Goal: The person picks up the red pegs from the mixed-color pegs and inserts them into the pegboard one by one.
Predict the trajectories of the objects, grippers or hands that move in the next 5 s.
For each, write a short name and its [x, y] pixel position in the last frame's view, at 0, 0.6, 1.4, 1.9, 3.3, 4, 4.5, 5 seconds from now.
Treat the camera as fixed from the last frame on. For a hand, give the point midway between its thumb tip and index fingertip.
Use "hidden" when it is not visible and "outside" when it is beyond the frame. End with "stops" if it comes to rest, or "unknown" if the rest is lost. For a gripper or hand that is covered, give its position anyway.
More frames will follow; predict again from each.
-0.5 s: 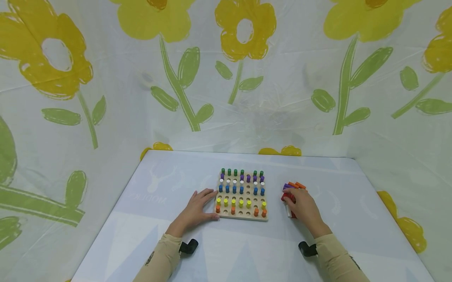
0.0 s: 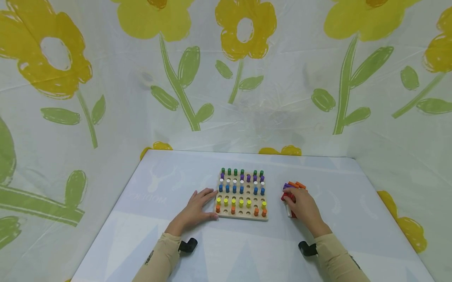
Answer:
red peg: [284, 196] [283, 197] [282, 195] [281, 194] [274, 194] [269, 194] [265, 194] [261, 194]
right hand: [283, 196] [283, 195] [282, 195] [281, 194] [273, 193] [268, 193] [264, 193] [259, 193]

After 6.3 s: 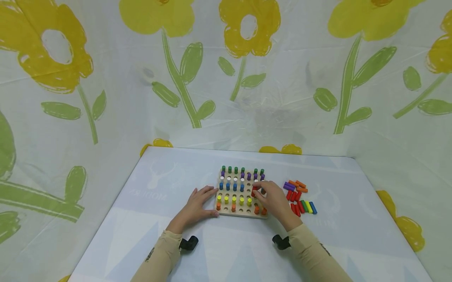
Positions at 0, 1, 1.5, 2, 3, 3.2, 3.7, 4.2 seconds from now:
red peg: [254, 191] [246, 191] [241, 191] [236, 191] [228, 190] [227, 190] [223, 190] [221, 190]
right hand: [252, 190] [243, 190] [237, 191] [233, 192] [225, 191] [223, 191] [220, 191] [218, 190]

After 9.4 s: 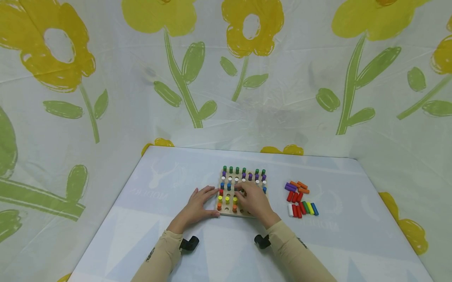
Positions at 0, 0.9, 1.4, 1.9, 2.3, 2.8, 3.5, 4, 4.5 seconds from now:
right hand: [233, 192] [238, 192] [241, 193] [243, 193] [246, 193] [248, 194] [253, 194] [256, 195] [259, 194]

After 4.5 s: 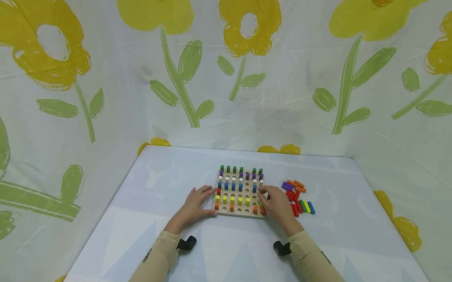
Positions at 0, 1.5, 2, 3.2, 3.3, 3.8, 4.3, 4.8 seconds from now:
right hand: [256, 194] [270, 195] [276, 197] [284, 196] [284, 196] [285, 195] [282, 197] [280, 198]

